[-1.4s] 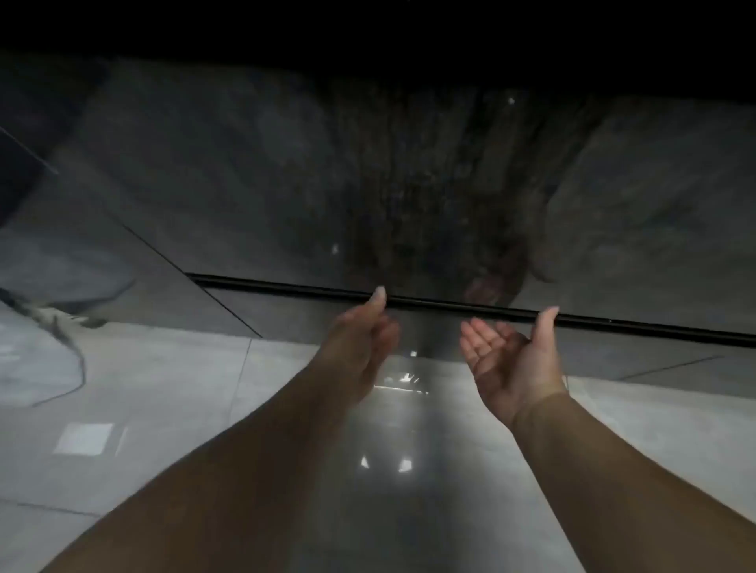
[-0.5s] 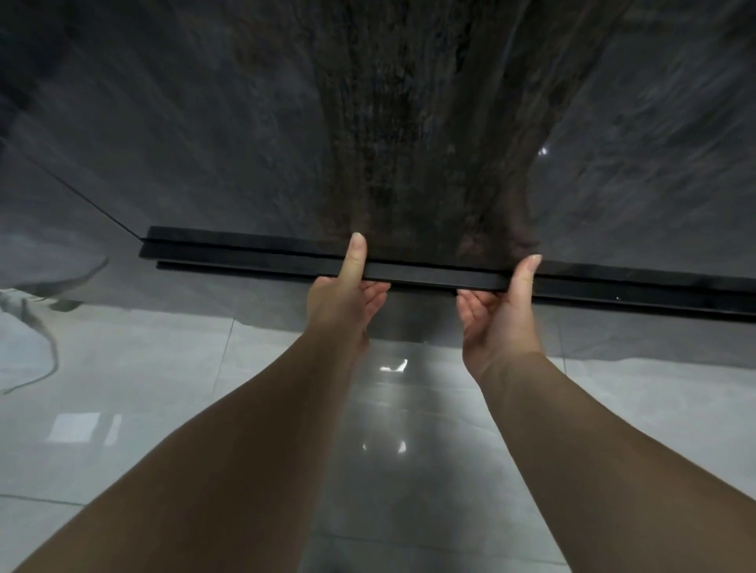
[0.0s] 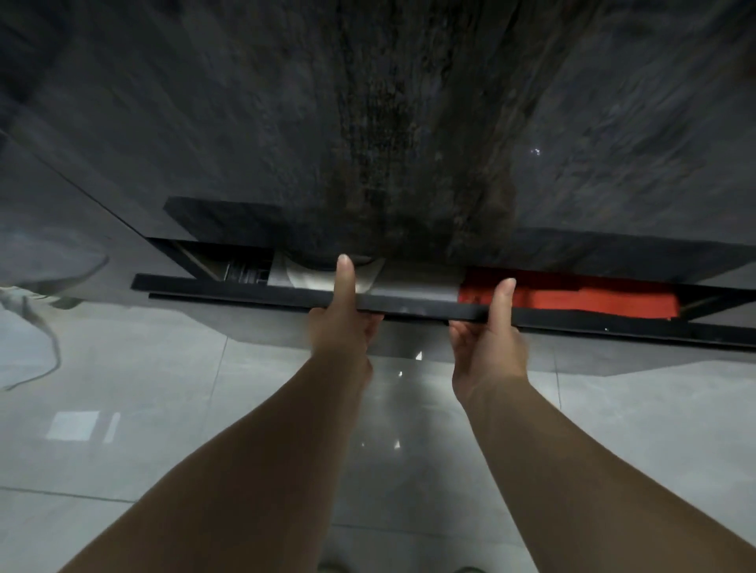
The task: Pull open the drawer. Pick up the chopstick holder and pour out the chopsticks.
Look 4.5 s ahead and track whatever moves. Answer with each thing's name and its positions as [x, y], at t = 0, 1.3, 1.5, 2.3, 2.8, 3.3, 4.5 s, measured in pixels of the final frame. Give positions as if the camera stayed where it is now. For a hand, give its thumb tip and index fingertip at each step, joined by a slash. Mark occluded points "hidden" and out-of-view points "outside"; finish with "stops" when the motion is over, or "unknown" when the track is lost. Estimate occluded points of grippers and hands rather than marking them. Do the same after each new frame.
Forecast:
dark grey kitchen drawer: [428, 313] [463, 367] [467, 372] [467, 372] hidden hidden hidden
left hand: [344, 253]/[353, 290] [350, 312]/[354, 358] [363, 294]/[374, 330] unknown
right hand: [503, 278]/[473, 305] [569, 347]/[526, 371] [645, 349]/[575, 348] unknown

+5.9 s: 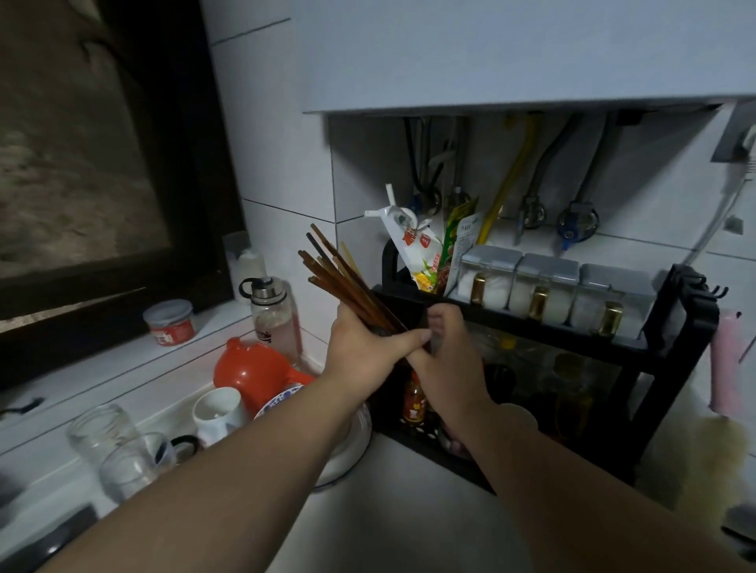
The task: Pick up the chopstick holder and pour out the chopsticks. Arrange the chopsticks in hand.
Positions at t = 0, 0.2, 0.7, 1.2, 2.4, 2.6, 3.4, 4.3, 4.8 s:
black chopstick holder: [408, 345] [391, 354] outside hidden hidden hidden outside outside outside
bundle of wooden chopsticks: [369, 310] [352, 329] [118, 484] hidden hidden hidden outside outside outside
left hand: [431, 333]/[388, 306] [427, 363]/[381, 333] [197, 484]/[164, 473] unknown
right hand: [409, 343]/[420, 313] [387, 368]/[399, 333] outside/[203, 520] unknown

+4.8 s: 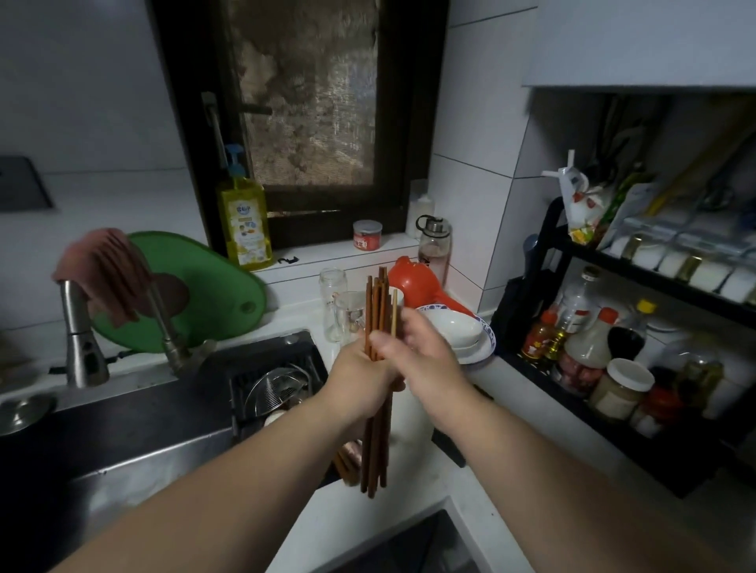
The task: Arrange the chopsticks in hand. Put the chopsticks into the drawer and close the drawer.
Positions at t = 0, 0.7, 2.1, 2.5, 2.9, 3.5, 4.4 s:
bundle of wooden chopsticks: [378, 384] [181, 547] hidden hidden hidden hidden outside
left hand: [404, 350]/[411, 347] [242, 507]/[234, 475] unknown
right hand: [367, 337]/[372, 317] [118, 474]/[150, 469] unknown

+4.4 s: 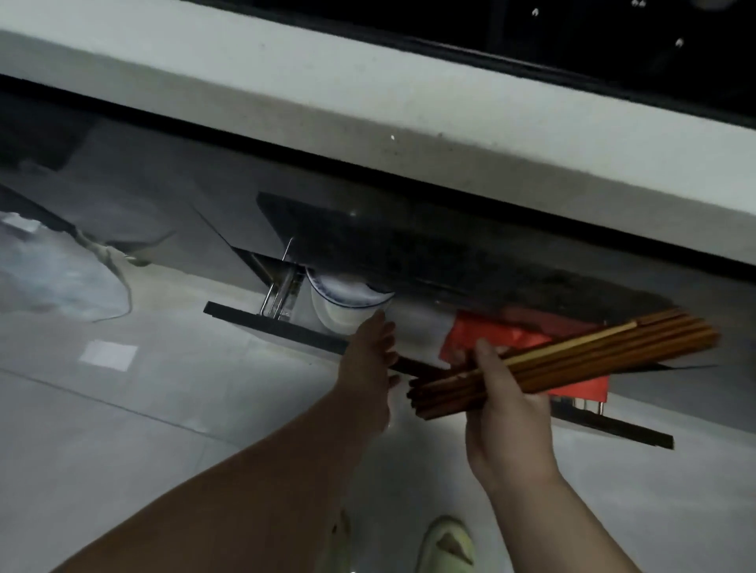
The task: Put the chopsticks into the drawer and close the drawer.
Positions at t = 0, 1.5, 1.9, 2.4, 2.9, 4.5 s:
dark grey kitchen drawer: [419, 373] [383, 437] stops
bundle of wooden chopsticks: [555, 365] [448, 374] [426, 377] [424, 373] [419, 369] [416, 372]
left hand: [388, 316]/[405, 323] [392, 411]/[375, 419] [390, 414]/[372, 424] stops
right hand: [475, 343]/[479, 349] [439, 385]/[443, 388] [415, 393]/[416, 388] [409, 382]/[410, 382] [404, 375]/[417, 375] [388, 381]/[393, 370]

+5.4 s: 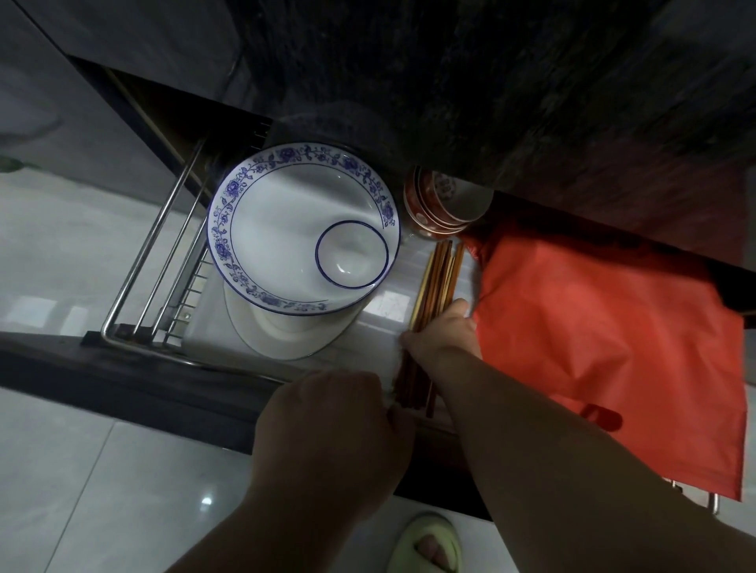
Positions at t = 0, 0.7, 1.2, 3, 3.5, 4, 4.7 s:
dark grey kitchen drawer: [378, 435] [380, 437] [381, 437] [383, 438] [384, 438] [382, 439] [414, 453]
bundle of wooden chopsticks: [429, 325] [431, 325] [430, 325] hidden hidden [439, 308] [439, 308]
left hand: [402, 412]/[359, 428] [399, 409]/[359, 428] [399, 410]/[360, 429] [400, 412]/[360, 428] [398, 413]/[359, 432] [395, 414]/[357, 432] [397, 395]/[378, 413]
right hand: [406, 333]/[446, 316] [428, 340]/[436, 349] [438, 352]/[447, 358] unknown

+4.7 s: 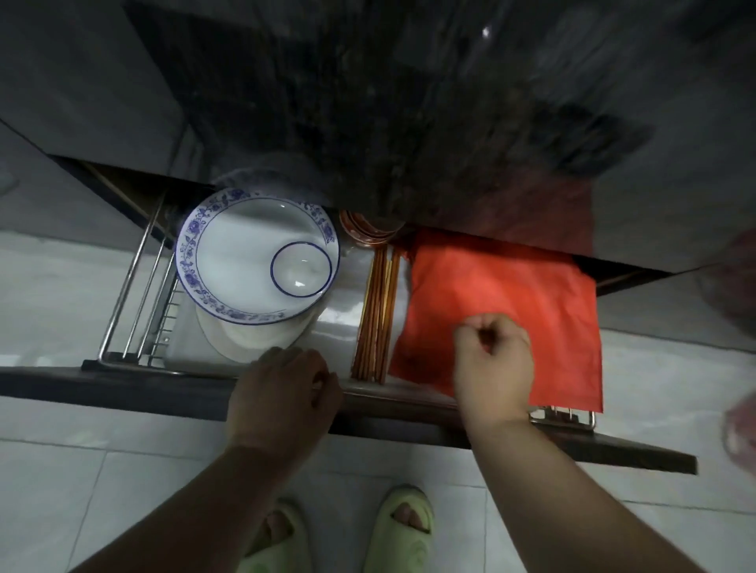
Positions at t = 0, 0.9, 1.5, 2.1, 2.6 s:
dark grey kitchen drawer: [348, 413] [364, 390] [381, 280] [388, 232] [394, 231]
left hand: [333, 375]/[321, 390] [274, 354]/[280, 364] [316, 266]/[322, 261] [326, 226]/[339, 212] [332, 209]/[342, 200]
right hand: [461, 326]/[458, 329] [478, 393]/[469, 399] [476, 298]/[478, 284] [482, 265]/[479, 248] [485, 259]/[465, 249]

